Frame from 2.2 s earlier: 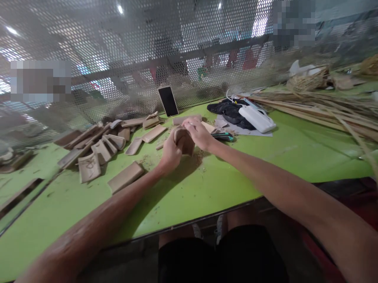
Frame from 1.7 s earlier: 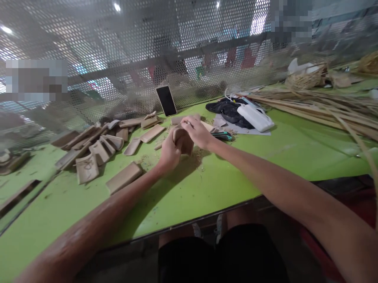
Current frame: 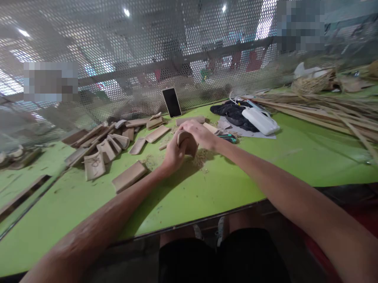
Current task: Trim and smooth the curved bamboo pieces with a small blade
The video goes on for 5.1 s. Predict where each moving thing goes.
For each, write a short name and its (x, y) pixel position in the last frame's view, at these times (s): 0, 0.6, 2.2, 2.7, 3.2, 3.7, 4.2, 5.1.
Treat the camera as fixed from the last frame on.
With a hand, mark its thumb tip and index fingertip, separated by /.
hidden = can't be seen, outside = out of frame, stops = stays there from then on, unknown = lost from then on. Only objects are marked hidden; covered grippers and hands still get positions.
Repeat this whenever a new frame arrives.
curved bamboo piece: (187, 143) (187, 142) (195, 142) (190, 142) (186, 141) stops
left hand: (187, 139)/(189, 134) (186, 139)/(188, 135) (194, 141)/(198, 145) unknown
right hand: (183, 127)/(182, 137) (189, 122)/(184, 129) (187, 123)/(175, 132) (188, 122)/(178, 129) (185, 133)/(181, 126) (188, 133)/(183, 125) (190, 137)/(185, 124) (191, 133)/(187, 125)

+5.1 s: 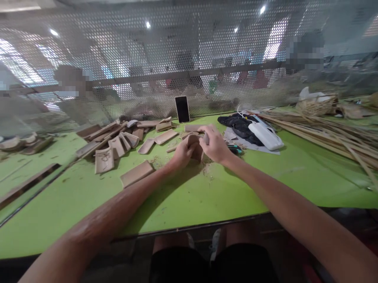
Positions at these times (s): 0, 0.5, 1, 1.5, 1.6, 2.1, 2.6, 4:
right hand: (200, 140)/(197, 132) (197, 141)/(197, 133) (194, 135)/(200, 134) (193, 135)/(199, 136) (193, 134)/(199, 136) (194, 135)/(199, 138) (196, 137)/(201, 138) (199, 135)/(199, 136)

